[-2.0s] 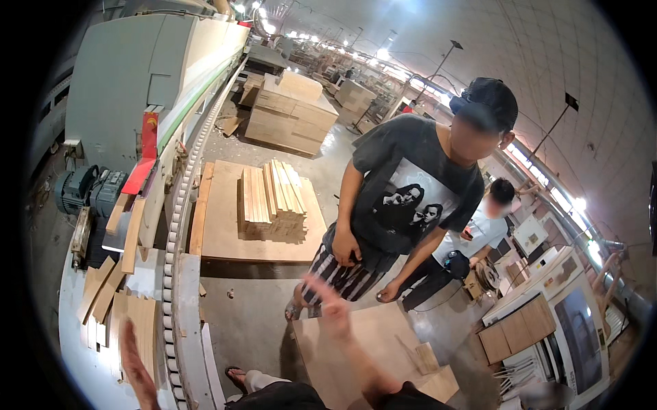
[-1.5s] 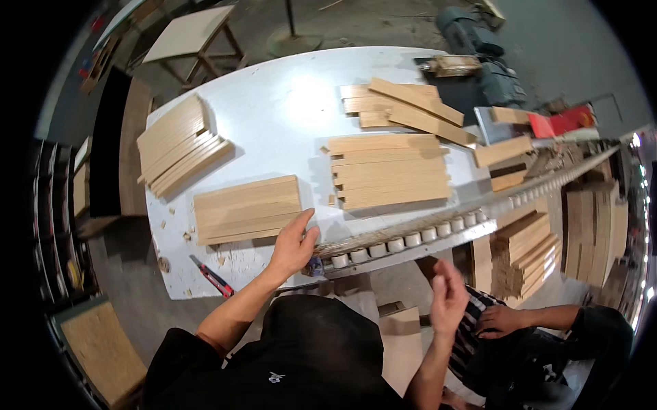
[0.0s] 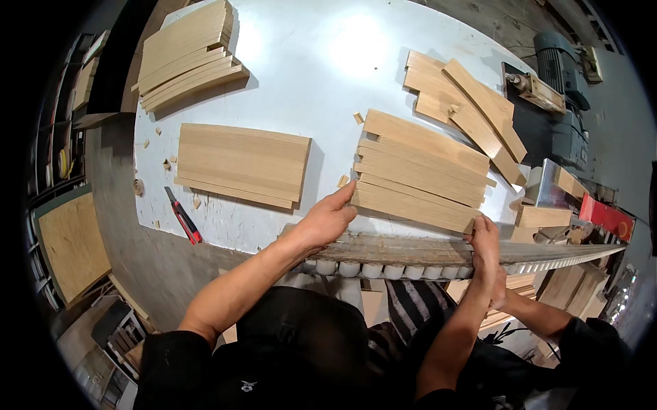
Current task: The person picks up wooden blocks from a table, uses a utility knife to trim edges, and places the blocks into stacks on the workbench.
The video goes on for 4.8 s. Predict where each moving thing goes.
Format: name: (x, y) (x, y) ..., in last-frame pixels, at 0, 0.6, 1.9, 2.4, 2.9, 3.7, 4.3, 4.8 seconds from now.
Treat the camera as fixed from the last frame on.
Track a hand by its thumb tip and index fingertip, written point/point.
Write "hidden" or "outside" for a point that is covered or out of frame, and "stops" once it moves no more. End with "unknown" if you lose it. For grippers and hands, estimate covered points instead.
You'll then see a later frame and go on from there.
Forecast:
bunch of wooden blocks: (416, 206) (389, 209) (193, 95) stops
wooden block with overhanging edge band: hidden hidden hidden hidden hidden hidden (452, 155) (470, 181)
left hand: (353, 211)/(354, 182) (314, 225)/(311, 186) (169, 135)/(165, 122) (177, 99)/(186, 97) (178, 115)/(183, 103) (354, 143)/(353, 130) (440, 155)/(446, 120) (409, 165)/(418, 137)
right hand: (477, 215)/(471, 214) (483, 232)/(474, 234) (276, 92)/(292, 88) (275, 184)/(288, 171) (383, 229)/(394, 218) (455, 211)/(473, 198) (470, 160)/(482, 143) (453, 180)/(455, 157)

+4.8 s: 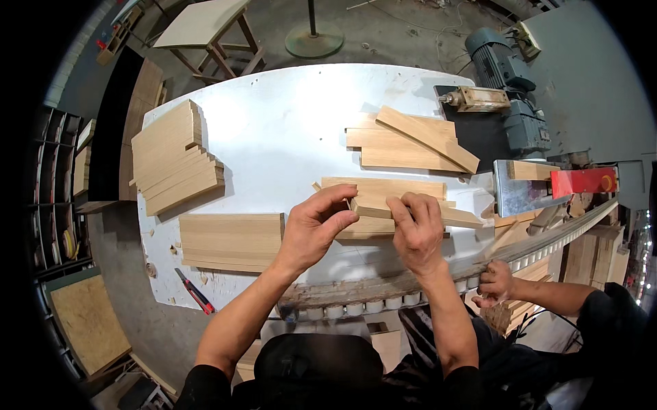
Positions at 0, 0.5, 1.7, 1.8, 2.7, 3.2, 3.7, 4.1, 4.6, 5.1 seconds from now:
wooden block with overhanging edge band: (416, 212) (418, 221) (189, 209) (188, 208) (186, 195) stops
single wooden block: (428, 138) (428, 138) (428, 138) (428, 138) (434, 140) (288, 174) (264, 218) (221, 288) (226, 273) (243, 273)
left hand: (354, 217)/(355, 193) (349, 214)/(351, 194) (171, 223)/(166, 209) (171, 221)/(167, 210) (205, 187)/(205, 172) (290, 193)/(288, 143) (258, 219)/(261, 187) (195, 282)/(202, 277) (204, 268)/(202, 262) (241, 279)/(236, 236)
right hand: (401, 217)/(393, 198) (402, 220)/(391, 201) (205, 209)/(193, 200) (202, 209)/(190, 201) (430, 146)/(442, 122) (334, 214)/(330, 182) (316, 252)/(315, 218) (279, 299)/(282, 292) (289, 274)/(294, 268) (279, 270)/(307, 244)

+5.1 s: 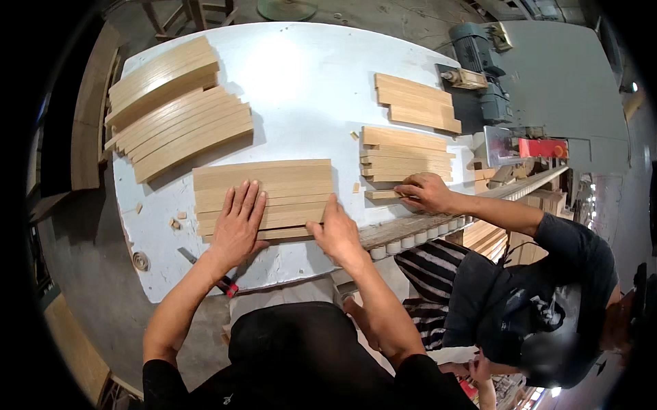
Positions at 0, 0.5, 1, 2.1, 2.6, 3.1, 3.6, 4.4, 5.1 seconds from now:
large bundle of wooden blocks: (267, 208) (261, 215) (264, 218) (287, 256) (291, 306) (302, 297) (292, 284) (264, 335) (265, 244)
left hand: (265, 245)/(262, 194) (251, 235)/(258, 201) (256, 242)/(270, 190) (280, 278)/(272, 210) (245, 292)/(299, 278) (266, 275)/(313, 272) (254, 262)/(313, 262) (289, 324)/(294, 331) (202, 276)/(208, 262)
right hand: (310, 225)/(336, 195) (306, 236)/(324, 211) (394, 220)/(400, 209) (270, 295)/(294, 225) (349, 295)/(328, 249) (362, 276)/(339, 253) (352, 334)/(361, 305) (291, 337)/(262, 330) (270, 275)/(291, 233)

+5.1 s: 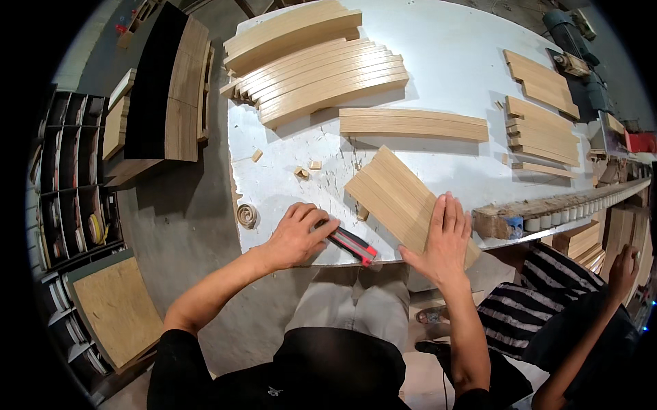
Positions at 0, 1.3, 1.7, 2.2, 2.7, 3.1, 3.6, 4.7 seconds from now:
red and black utility knife: (345, 240) (313, 161) (281, 146) (225, 112) (239, 249) (232, 253) (250, 222) hidden
large bundle of wooden blocks: (411, 207) (405, 201) (409, 204) (424, 209) stops
flat wooden block: hidden (391, 188) (396, 190) (319, 141) (387, 257) (399, 284) (413, 297) (419, 224)
left hand: (323, 241)/(335, 224) (324, 173)/(320, 151) (339, 155)/(348, 138) (264, 127)/(269, 100) (320, 232)/(351, 196) (315, 214)/(338, 178) (291, 190)/(296, 169) (365, 177)/(383, 165)
right hand: (406, 247)/(442, 197) (418, 224)/(428, 197) (413, 241)/(420, 219) (341, 175)/(339, 132) (385, 256)/(384, 224) (401, 288)/(400, 257) (415, 303)/(410, 273) (409, 217)/(412, 188)

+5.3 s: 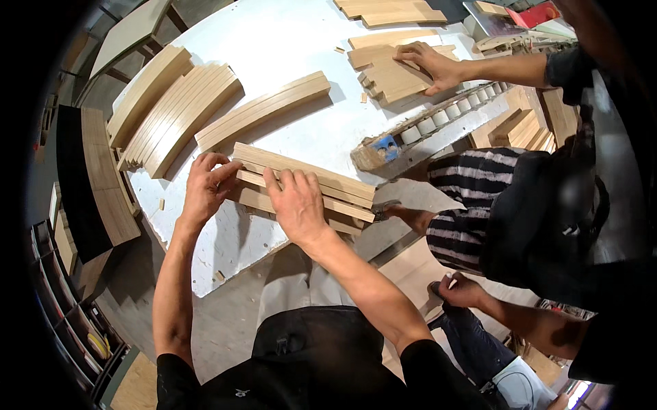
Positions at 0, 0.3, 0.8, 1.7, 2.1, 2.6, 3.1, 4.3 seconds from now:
left hand: (233, 181)/(238, 164) (236, 179)/(241, 156) (217, 171)/(230, 148) (288, 226)/(300, 168) (314, 191)/(311, 154) (375, 117)/(363, 99) (376, 114)/(365, 98) (369, 100)/(364, 96)
right hand: (277, 192)/(273, 168) (285, 190)/(279, 168) (367, 214)/(380, 186) (396, 149)/(396, 136) (406, 102)/(397, 98) (403, 107)/(394, 101) (401, 108)/(393, 98) (398, 106)/(397, 106)

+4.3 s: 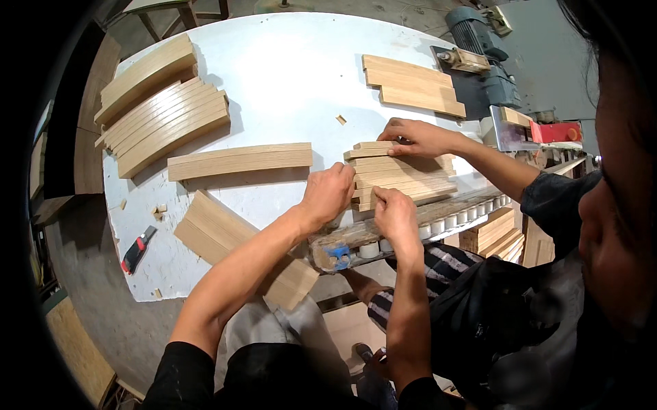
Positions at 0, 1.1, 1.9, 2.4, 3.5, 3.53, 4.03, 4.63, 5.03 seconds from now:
small bunch of wooden blocks: (402, 179) (354, 185) (140, 162) (151, 104) stops
thin wooden block: hidden hidden (398, 205) (398, 205) (398, 205) (398, 205) (396, 206) (325, 212) (267, 218)
left hand: (351, 183)/(348, 178) (300, 203)/(306, 185) (102, 211)/(95, 193) (119, 148)/(116, 124) (325, 208)/(324, 202) (327, 212)/(327, 206) (347, 226)/(351, 215) (287, 226)/(284, 221) (224, 234)/(225, 221)
right hand: (377, 200)/(376, 198) (382, 198)/(382, 186) (378, 195)/(384, 183) (401, 207)/(401, 197) (395, 210)/(399, 208) (395, 210)/(398, 208) (392, 212)/(394, 213) (363, 215)/(367, 210) (292, 221)/(298, 217)

